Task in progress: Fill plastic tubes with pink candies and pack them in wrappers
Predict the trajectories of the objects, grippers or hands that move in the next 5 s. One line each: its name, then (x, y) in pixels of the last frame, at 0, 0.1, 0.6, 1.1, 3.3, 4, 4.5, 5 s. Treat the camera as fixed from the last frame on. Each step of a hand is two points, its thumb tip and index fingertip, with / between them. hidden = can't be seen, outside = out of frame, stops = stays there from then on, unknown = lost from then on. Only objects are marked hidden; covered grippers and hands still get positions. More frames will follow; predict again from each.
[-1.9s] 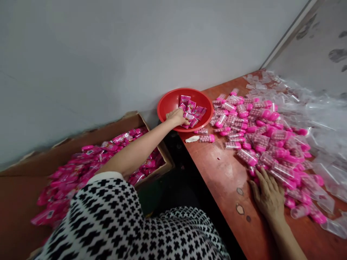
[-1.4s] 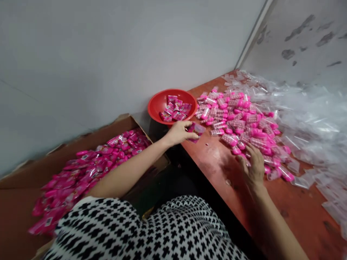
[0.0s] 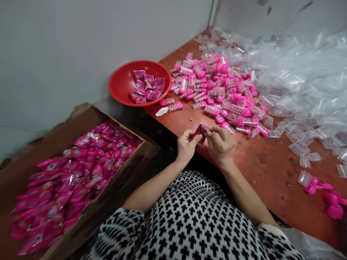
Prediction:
stack of pink wrappers: (200, 133) (200, 133) (197, 133) (175, 118) hidden (196, 144) (198, 138) (205, 134)
left hand: (202, 135)/(198, 136) (202, 135)/(198, 136) (194, 126)/(197, 132) (176, 104)/(175, 110) unknown
right hand: (208, 131)/(208, 136) (208, 131)/(208, 136) (204, 133)/(203, 137) (202, 121)/(206, 127) (185, 134)/(192, 140) (188, 132)/(193, 137) (200, 124)/(202, 135) (214, 128)/(213, 133)

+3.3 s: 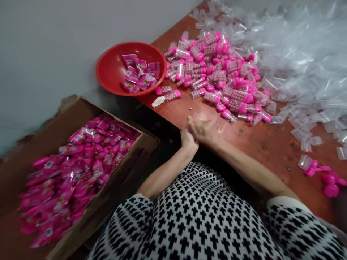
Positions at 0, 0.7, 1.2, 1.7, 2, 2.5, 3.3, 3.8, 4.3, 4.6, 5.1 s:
stack of pink wrappers: hidden (196, 134) (198, 127) (205, 124) (203, 121) (200, 119) (198, 121) (197, 119) stops
pink printed wrapper: hidden hidden hidden hidden hidden hidden hidden (200, 116) (201, 125) (202, 126) (196, 124)
pink-capped candy tube: (229, 116) (229, 116) (229, 116) (229, 116) (229, 116) (229, 116) (229, 116) (229, 116) (229, 116) (228, 115) (219, 134)
right hand: (185, 124)/(192, 130) (187, 122)/(193, 127) (200, 113)/(202, 125) (215, 116)/(213, 123) (204, 123)/(207, 121) (201, 126)/(202, 123) (205, 118)/(201, 114) (204, 119)/(204, 112) (207, 126)/(207, 120) (230, 115)/(230, 114) (220, 133)/(224, 130)

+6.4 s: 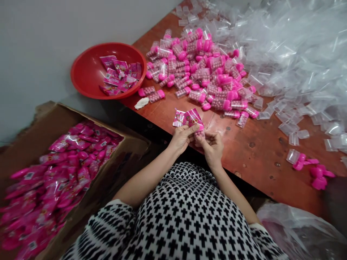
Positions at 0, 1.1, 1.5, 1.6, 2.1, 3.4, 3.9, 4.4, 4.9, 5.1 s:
pink printed wrapper: (194, 118) (188, 127) hidden hidden hidden hidden hidden hidden hidden hidden
pink printed wrapper: hidden hidden hidden hidden (185, 117) (189, 124) (193, 119) (198, 117) (202, 122) (192, 120)
pink-capped candy tube: (200, 134) (192, 136) hidden hidden hidden hidden hidden hidden hidden hidden
pink-capped candy tube: (242, 119) (242, 119) (242, 119) (242, 119) (242, 119) (202, 138) (199, 135) (201, 133) (203, 134) (197, 132)
left hand: (202, 125)/(197, 129) (196, 134)/(192, 138) (143, 124)/(144, 118) (173, 125)/(171, 117) (184, 124)/(186, 119) (190, 120)/(188, 123) (198, 119)/(194, 126) (204, 125)/(198, 132) (210, 130)/(204, 137) (202, 129)/(200, 133)
right hand: (198, 137)/(205, 135) (194, 136)/(198, 136) (193, 133)/(195, 135) (193, 133)/(195, 135) (189, 123)/(194, 118) (208, 138)/(203, 140) (203, 136)/(198, 138) (205, 135)/(199, 138) (208, 133)/(207, 133) (205, 137)/(204, 133)

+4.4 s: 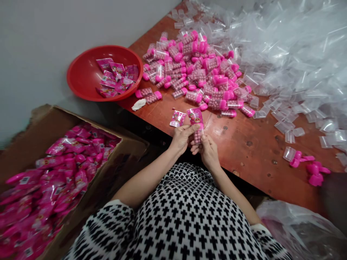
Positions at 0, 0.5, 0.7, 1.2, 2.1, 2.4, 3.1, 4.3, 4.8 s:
pink printed wrapper: (195, 117) (199, 122) (189, 120) (66, 129) hidden hidden hidden hidden hidden
pink printed wrapper: hidden hidden hidden hidden (195, 125) (202, 132) (193, 129) (195, 118) (197, 119)
pink-capped candy tube: (198, 133) (200, 134) (193, 132) (72, 128) hidden hidden hidden hidden hidden
pink-capped candy tube: (248, 110) (248, 110) (248, 110) (248, 110) (248, 110) (248, 110) (236, 130) (199, 136) (201, 135)
left hand: (201, 125)/(196, 132) (206, 130)/(201, 137) (199, 129)/(197, 133) (100, 125)/(121, 117) (194, 127)/(190, 120) (203, 133)/(198, 134) (191, 125)/(190, 126) (202, 125)/(198, 125) (206, 127)/(201, 131)
right hand: (202, 135)/(197, 138) (205, 133)/(205, 133) (202, 136)/(202, 133) (191, 131)/(190, 133) (198, 125)/(201, 118) (223, 117)/(221, 115) (236, 127)/(246, 126) (201, 139)/(205, 134) (202, 138)/(208, 134)

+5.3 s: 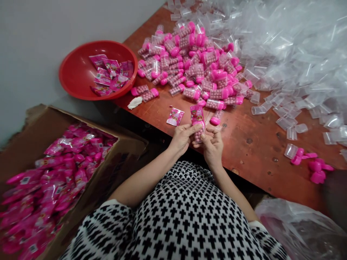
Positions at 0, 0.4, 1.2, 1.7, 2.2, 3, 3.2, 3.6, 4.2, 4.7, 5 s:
pink printed wrapper: (197, 116) (194, 117) (194, 117) (191, 118) (194, 124) (47, 136) hidden hidden hidden hidden hidden
pink printed wrapper: hidden hidden hidden hidden hidden hidden hidden (178, 114) (191, 132) (181, 127) (183, 122)
pink-capped candy tube: (198, 132) (196, 134) (198, 136) (196, 135) (196, 136) (42, 134) hidden hidden hidden hidden hidden
pink-capped candy tube: (216, 118) (216, 118) (216, 118) (216, 118) (216, 118) (216, 118) (216, 118) (216, 118) (208, 125) (200, 133) (194, 138)
left hand: (204, 125)/(201, 129) (202, 123)/(199, 129) (199, 125)/(198, 132) (200, 127)/(197, 134) (203, 131)/(198, 138) (93, 124)/(109, 115) (172, 123)/(170, 114) (177, 122)/(179, 118) (192, 132)/(189, 134) (181, 121)/(180, 124) (181, 117)/(181, 121)
right hand: (201, 134)/(207, 131) (199, 137)/(205, 134) (201, 136)/(207, 134) (200, 137)/(206, 136) (201, 137)/(205, 135) (185, 133)/(189, 135) (187, 134)/(191, 137) (185, 126)/(190, 122) (207, 123)/(202, 119) (220, 119)/(217, 118) (198, 137)/(196, 139)

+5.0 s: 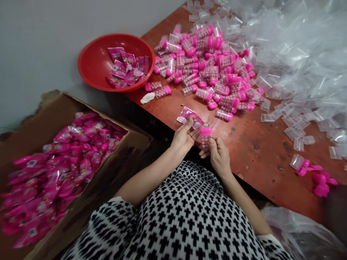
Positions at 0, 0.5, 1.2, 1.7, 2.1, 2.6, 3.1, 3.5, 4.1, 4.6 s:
pink printed wrapper: (195, 122) (203, 119) (208, 117) (208, 117) (209, 119) (206, 122) (211, 128) (210, 136) (207, 118) (208, 122)
left hand: (194, 117)/(193, 120) (210, 123)/(203, 123) (214, 127)/(209, 133) (217, 129)/(209, 136) (214, 127)/(210, 132) (213, 127)/(209, 134) (214, 137)/(209, 142) (214, 140)/(209, 144) (208, 121)/(206, 130) (215, 130)/(210, 135)
right hand: (210, 138)/(207, 140) (210, 136)/(205, 137) (212, 134)/(209, 135) (212, 134)/(209, 137) (212, 135)/(211, 136) (211, 138)/(210, 138) (222, 131)/(218, 132) (214, 124)/(215, 128) (205, 138)/(206, 134) (208, 139)/(209, 138)

